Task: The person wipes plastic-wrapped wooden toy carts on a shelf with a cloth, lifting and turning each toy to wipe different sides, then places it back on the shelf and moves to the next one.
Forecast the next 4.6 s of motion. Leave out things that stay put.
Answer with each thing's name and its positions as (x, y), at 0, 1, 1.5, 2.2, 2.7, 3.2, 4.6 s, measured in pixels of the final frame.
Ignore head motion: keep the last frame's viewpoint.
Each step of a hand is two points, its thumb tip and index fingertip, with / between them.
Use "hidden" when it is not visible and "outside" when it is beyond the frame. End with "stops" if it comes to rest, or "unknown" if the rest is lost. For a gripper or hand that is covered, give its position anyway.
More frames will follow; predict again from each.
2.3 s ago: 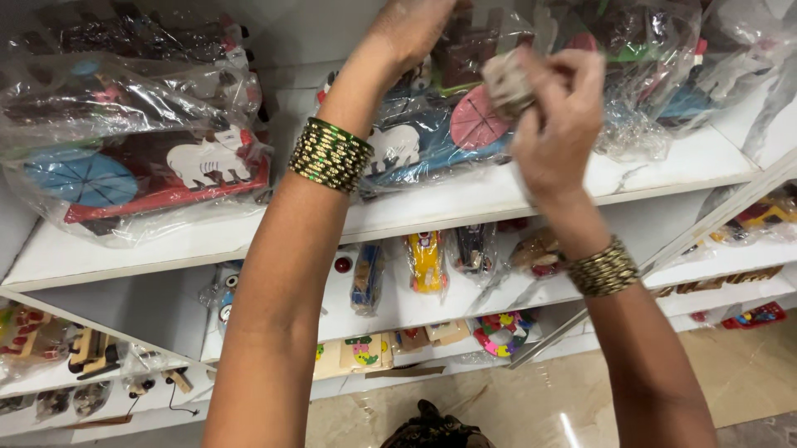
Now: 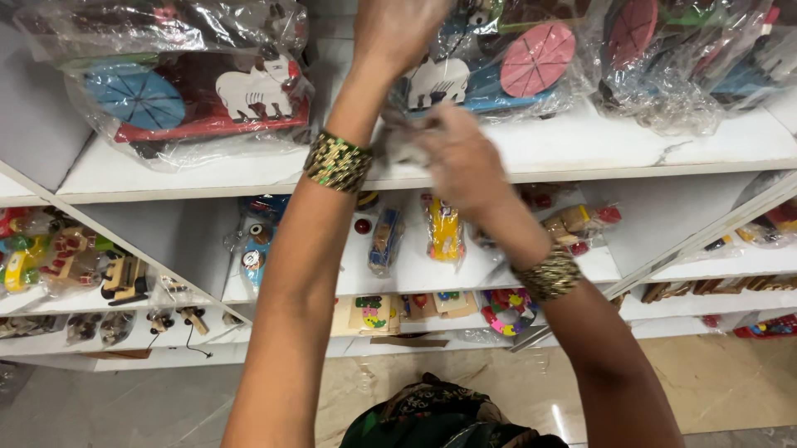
beige wiping cloth: (405, 137) (535, 80) outside (482, 55) (538, 61) (561, 24) (509, 146)
wrapped blue toy cart with pink wheels: (486, 65) (491, 62) (502, 65) (555, 17) (557, 23) (543, 46) (550, 33)
left hand: outside (470, 95)/outside (502, 104)/(444, 4) (516, 94)/(502, 68) (537, 103)/(514, 45) (528, 126)/(515, 49) (508, 108)/(494, 52)
right hand: (432, 158)/(411, 143) (545, 105)/(545, 83) outside (505, 45)/(479, 33) (553, 90)/(532, 59) (572, 71)/(544, 40) (548, 165)/(505, 152)

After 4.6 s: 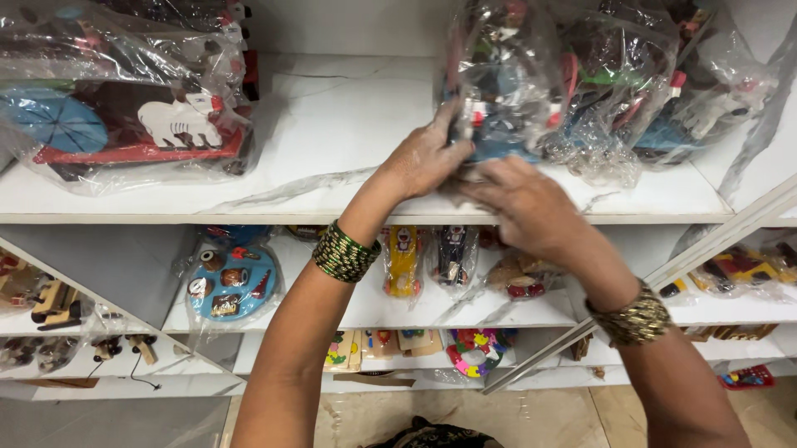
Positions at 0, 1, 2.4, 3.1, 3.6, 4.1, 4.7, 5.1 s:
beige wiping cloth: (466, 185) (663, 192) (355, 81) (434, 161) (398, 69) (423, 233) (318, 262) (456, 176)
wrapped red toy cart with blue wheels: (124, 106) (124, 106) (124, 106) (124, 106) (124, 106) (124, 106) (124, 106) (162, 111)
left hand: (467, 150)/(457, 98) (489, 149)/(470, 116) (324, 158)/(322, 104) (328, 144)/(314, 92) (332, 153)/(320, 98) (338, 151)/(322, 98) (410, 108)/(362, 11) (312, 113)/(263, 43)
right hand: (502, 206)/(462, 191) (648, 215)/(647, 203) (356, 103)/(352, 98) (436, 173)/(439, 171) (379, 85)/(378, 73) (472, 239)/(455, 241) (331, 259)/(324, 234) (449, 184)/(466, 168)

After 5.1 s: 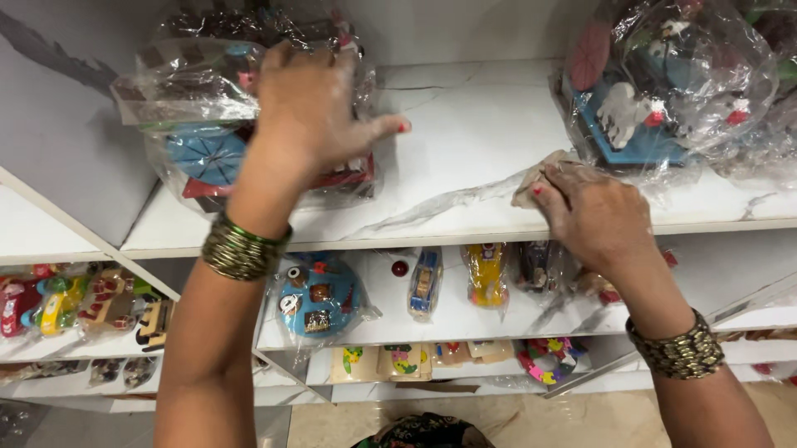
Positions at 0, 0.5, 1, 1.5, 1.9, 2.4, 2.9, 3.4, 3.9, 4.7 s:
beige wiping cloth: (540, 178) (551, 180) (617, 94) (487, 179) (481, 114) (490, 197) (448, 174) (537, 122) (531, 31) (566, 127)
wrapped red toy cart with blue wheels: (261, 131) (393, 151) (494, 139) (490, 126) (487, 147) (502, 118) (507, 121) (502, 132) stops
left hand: (397, 122)/(349, 55) (472, 189)/(504, 138) (503, 187)/(452, 82) (496, 183)/(441, 97) (468, 184)/(448, 106) (480, 162)/(453, 90) (495, 167)/(492, 126) (475, 180)/(470, 113) (470, 199)/(463, 127) (469, 202)/(462, 126)
right hand: (536, 187)/(549, 168) (574, 203)/(548, 177) (629, 125)/(619, 87) (475, 217)/(466, 202) (496, 101)/(483, 87) (498, 225)/(488, 207) (482, 195)/(475, 168) (541, 172)/(532, 140) (532, 79)/(510, 54) (587, 168)/(566, 150)

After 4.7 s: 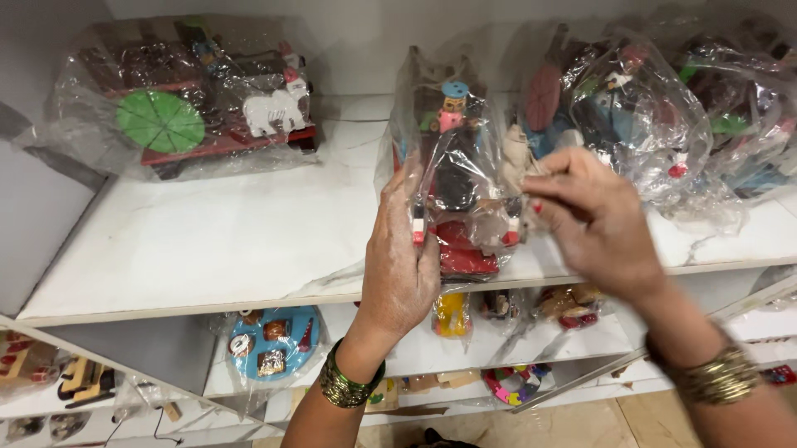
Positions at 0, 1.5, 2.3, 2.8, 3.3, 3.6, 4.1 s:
beige wiping cloth: (519, 162) (513, 130) (482, 45) (428, 105) (513, 74) (386, 141) (505, 111)
wrapped red toy cart with blue wheels: (457, 174) (453, 178) (436, 164) (445, 144) (430, 153) (434, 146) (438, 149)
left hand: (427, 236)/(416, 162) (415, 215)/(419, 152) (374, 187)/(357, 118) (447, 169)/(417, 122) (409, 166)/(397, 122) (391, 147)/(384, 106) (419, 165)/(390, 109)
right hand: (541, 201)/(520, 185) (545, 139)/(524, 125) (516, 43)/(499, 24) (479, 166)/(451, 125) (519, 94)/(529, 65) (421, 174)/(407, 141) (502, 129)/(510, 110)

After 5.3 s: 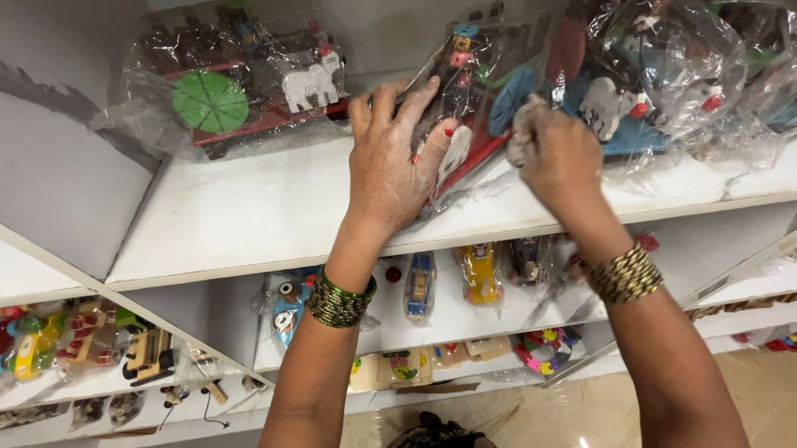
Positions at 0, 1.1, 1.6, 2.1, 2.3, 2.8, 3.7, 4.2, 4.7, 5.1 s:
beige wiping cloth: (526, 129) outside (490, 25) (494, 38) (530, 25) (568, 51) (527, 144) (524, 178) (531, 167) (672, 146)
wrapped red toy cart with blue wheels: (473, 112) (471, 119) (473, 116) (465, 114) (474, 113) (503, 116) (518, 113) stops
left hand: (455, 126)/(434, 83) (472, 108)/(442, 46) (500, 132)/(442, 58) (492, 125)/(458, 43) (492, 122)/(447, 46) (475, 73)/(467, 22) (511, 100)/(505, 34) (511, 99)/(502, 35) (513, 102)/(503, 35) (514, 105)/(505, 36)
right hand: (525, 147)/(525, 131) (597, 17)/outside (522, 22)/(493, 6) (526, 56)/(506, 33) (570, 32)/(546, 18) (608, 35)/(593, 39) (552, 192)/(543, 163) (530, 219)/(510, 194) (523, 209)/(518, 195) (632, 169)/(651, 150)

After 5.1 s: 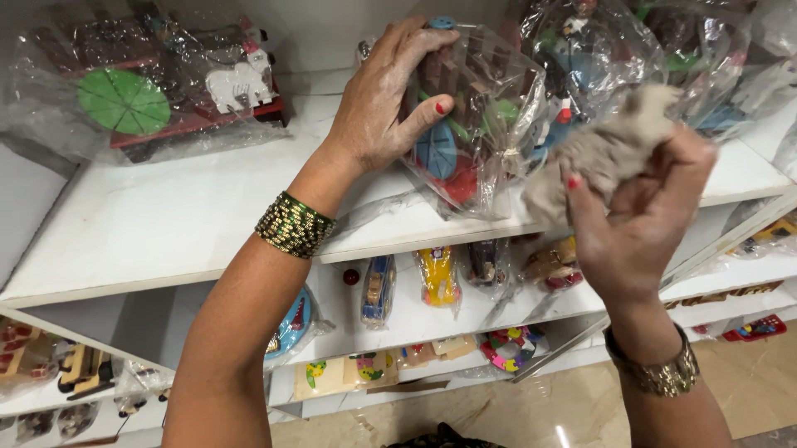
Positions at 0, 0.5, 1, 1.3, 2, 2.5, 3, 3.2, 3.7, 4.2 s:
beige wiping cloth: (604, 152) (499, 168) (510, 68) (473, 164) (469, 208) (447, 34) (447, 27) (420, 43) (471, 67) (371, 145)
wrapped red toy cart with blue wheels: (463, 118) (464, 116) (445, 113) (446, 112) (384, 106) (379, 110) (382, 110) (380, 116) (390, 109) (397, 104)
left hand: (455, 109)/(447, 37) (460, 114)/(439, 40) (453, 130)/(431, 32) (455, 132)/(432, 33) (359, 102)/(366, 90) (370, 102)/outside (348, 96)/(315, 18) (350, 82)/(322, 31) (355, 68)/(326, 35) (364, 64)/(333, 30)
right hand: (568, 174)/(585, 155) (487, 212)/(487, 192) (526, 124)/(511, 91) (476, 192)/(475, 176) (495, 212)/(476, 195) (466, 37)/outside (460, 63)/(447, 28) (428, 81)/(428, 38) (467, 104)/(467, 69) (410, 167)/(390, 150)

